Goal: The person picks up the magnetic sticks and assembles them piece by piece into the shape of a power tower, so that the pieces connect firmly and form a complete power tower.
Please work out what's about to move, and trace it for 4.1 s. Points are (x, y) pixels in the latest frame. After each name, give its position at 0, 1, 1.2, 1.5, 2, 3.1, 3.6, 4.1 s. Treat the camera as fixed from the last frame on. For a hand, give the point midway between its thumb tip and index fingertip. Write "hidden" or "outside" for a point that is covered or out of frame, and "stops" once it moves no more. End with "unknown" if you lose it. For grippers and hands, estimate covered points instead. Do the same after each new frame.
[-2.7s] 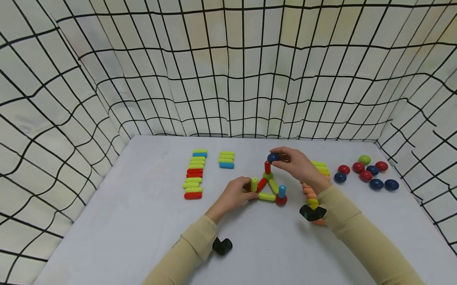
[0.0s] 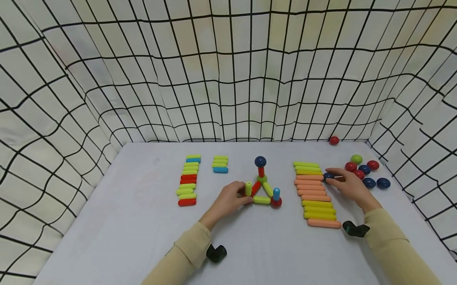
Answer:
magnetic stick tower with triangular base: (262, 192) (262, 193) (262, 193) (261, 185) (262, 183) (265, 184) (265, 184) (266, 190)
dark blue magnetic ball: (260, 162) (260, 162) (260, 162) (256, 157) (254, 156) (253, 159) (253, 159) (251, 170)
dark blue magnetic ball: (328, 177) (335, 175) (332, 166) (300, 163) (280, 173) (282, 170) stops
red magnetic ball: (333, 140) (333, 140) (333, 140) (333, 140) (333, 140) (333, 140) (333, 140) (342, 153)
left hand: (243, 195) (243, 195) (243, 196) (244, 193) (246, 191) (243, 189) (242, 171) (245, 181)
right hand: (315, 175) (315, 172) (315, 163) (289, 162) (269, 172) (272, 168) (281, 160) (336, 144)

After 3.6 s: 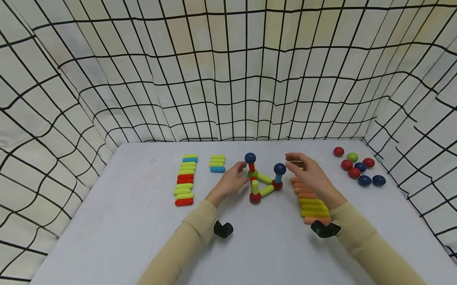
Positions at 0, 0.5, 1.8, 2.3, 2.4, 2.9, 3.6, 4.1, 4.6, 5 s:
dark blue magnetic ball: (250, 158) (248, 169) (247, 178) (247, 174) stops
dark blue magnetic ball: (280, 169) (281, 169) (276, 166) (272, 160) stops
red magnetic ball: (338, 151) (338, 151) (310, 148) (276, 176) (273, 180) stops
long peach magnetic stick: (319, 221) (319, 221) (319, 221) (319, 221) (319, 221) (319, 221) (319, 221) (319, 222) (316, 224) (301, 197)
left hand: (239, 170) (242, 180) (243, 189) (241, 186) (241, 185) (241, 185) (243, 181) stops
right hand: (278, 159) (332, 142) (300, 147) (265, 176) (262, 180) (265, 181) (309, 209) (305, 222) (304, 225) (287, 191)

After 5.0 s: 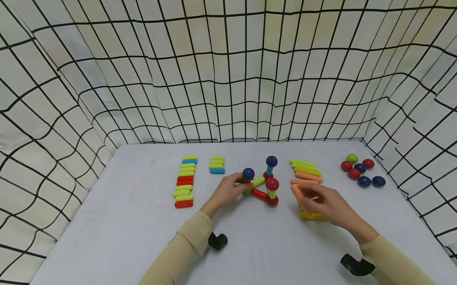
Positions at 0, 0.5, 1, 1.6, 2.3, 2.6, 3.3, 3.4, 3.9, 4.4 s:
dark blue magnetic ball: (248, 174) (248, 174) (248, 174) (249, 174) (274, 184) (274, 183) (280, 185) stops
dark blue magnetic ball: (271, 162) (271, 162) (271, 162) (269, 159) (249, 167) (249, 167) (251, 174) stops
red magnetic ball: (272, 184) (272, 184) (272, 184) (272, 184) (277, 164) (277, 164) (275, 164) (275, 164) (275, 164) (273, 161)
long peach magnetic stick: (301, 199) (278, 181) (272, 175) (271, 174) (262, 173) stops
long yellow magnetic stick: (314, 216) (314, 216) (314, 216) (314, 216) (314, 216) (314, 216) (313, 217) (312, 217) (292, 183) (280, 178)
left hand: (244, 182) (244, 182) (244, 182) (243, 185) (250, 199) (237, 182) (242, 183) stops
right hand: (287, 193) (267, 176) (262, 174) (266, 196) (271, 178) (286, 191) (302, 219) (301, 218) (280, 178) (271, 176)

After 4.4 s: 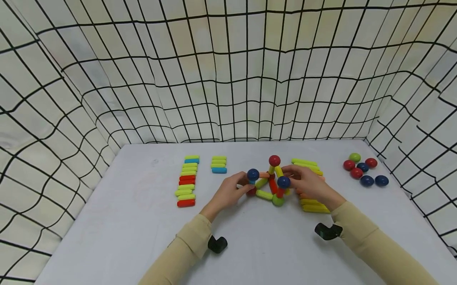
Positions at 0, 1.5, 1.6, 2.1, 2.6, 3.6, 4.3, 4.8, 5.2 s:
dark blue magnetic ball: (283, 182) (285, 170) (282, 163) (278, 161) stops
dark blue magnetic ball: (253, 175) (258, 181) (265, 183) (269, 184) (272, 186) (278, 188) stops
red magnetic ball: (274, 161) (259, 157) (254, 159) (250, 163) (249, 167) (251, 173) stops
long peach magnetic stick: (264, 175) hidden (258, 178) (258, 181) (260, 184) (263, 189) stops
long yellow magnetic stick: (281, 177) (270, 173) (268, 171) (264, 172) (264, 173) (264, 178) stops
long yellow magnetic stick: (316, 209) (316, 209) (316, 209) (316, 209) (317, 209) (285, 182) (276, 179) stops
left hand: (245, 183) (246, 193) (249, 198) (238, 168) (245, 167) (247, 173) (246, 173) (245, 173) (241, 189)
right hand: (272, 175) (273, 184) (274, 180) (294, 195) (309, 213) (274, 180) (264, 184) (271, 177) (269, 178)

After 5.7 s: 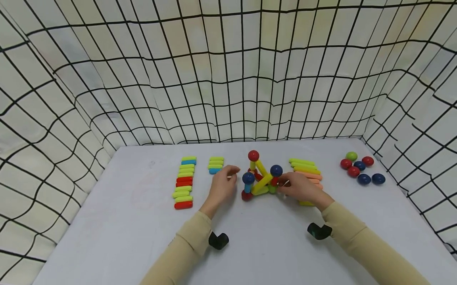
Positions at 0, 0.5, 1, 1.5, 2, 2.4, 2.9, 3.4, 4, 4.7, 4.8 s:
dark blue magnetic ball: (276, 171) (276, 171) (276, 171) (276, 171) (276, 171) (274, 172) (258, 174) (254, 175) (250, 177) stops
dark blue magnetic ball: (248, 178) (248, 179) (248, 179) (248, 179) (248, 179) (246, 165) (244, 153) stops
red magnetic ball: (253, 156) (253, 155) (253, 155) (253, 155) (253, 155) (266, 150) (272, 156) (273, 159) (273, 163) stops
long yellow magnetic stick: (262, 183) (262, 183) (262, 183) (262, 183) (262, 183) (259, 177) (249, 172) (246, 172) hidden hidden hidden
short light blue magnetic stick: (214, 171) (222, 175) (246, 165) (250, 166) (251, 167) (257, 158) (259, 155) (258, 156) stops
short lime magnetic stick: (215, 166) (215, 166) (215, 166) (215, 166) (215, 166) (215, 166) (219, 169) (225, 177) (235, 174) (244, 164) (245, 164)
left hand: (228, 172) (213, 175) (235, 164) (238, 163) (231, 182) (231, 182) (209, 169) (215, 176) (226, 169) (233, 161) (233, 162)
right hand: (268, 187) (267, 185) (265, 186) (265, 186) (263, 186) (262, 190) (265, 173) (262, 173) (260, 176) stops

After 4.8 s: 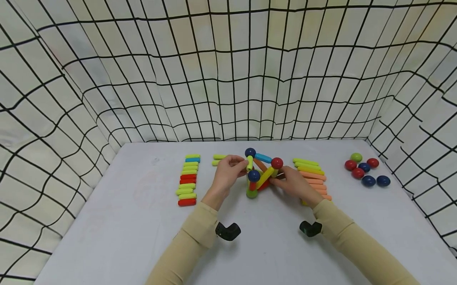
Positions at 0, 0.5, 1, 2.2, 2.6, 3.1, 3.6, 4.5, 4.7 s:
dark blue magnetic ball: (253, 176) (253, 176) (253, 175) (245, 155) (244, 155) (245, 156) (245, 155) (247, 152) (254, 147)
dark blue magnetic ball: (250, 153) (250, 153) (251, 152) (273, 153) (272, 152) (273, 157) (273, 158) (274, 159) (275, 162)
red magnetic ball: (276, 163) (276, 163) (277, 164) (263, 174) (263, 174) (257, 176) (256, 176) (253, 175) (246, 169)
short lime magnetic stick: (250, 163) (252, 163) (252, 162) (259, 155) (258, 154) (259, 157) (258, 156) (260, 156) (264, 155)
short lime magnetic stick: (216, 163) (216, 163) (216, 163) (225, 170) (239, 176) (247, 167) (248, 166) (251, 162) (251, 157)
left hand: (237, 160) (239, 161) (243, 175) (216, 169) (230, 175) (236, 165) (237, 163) (243, 172) (236, 166)
right hand: (263, 175) (264, 176) (264, 177) (266, 171) (262, 164) (260, 170) (261, 171) stops

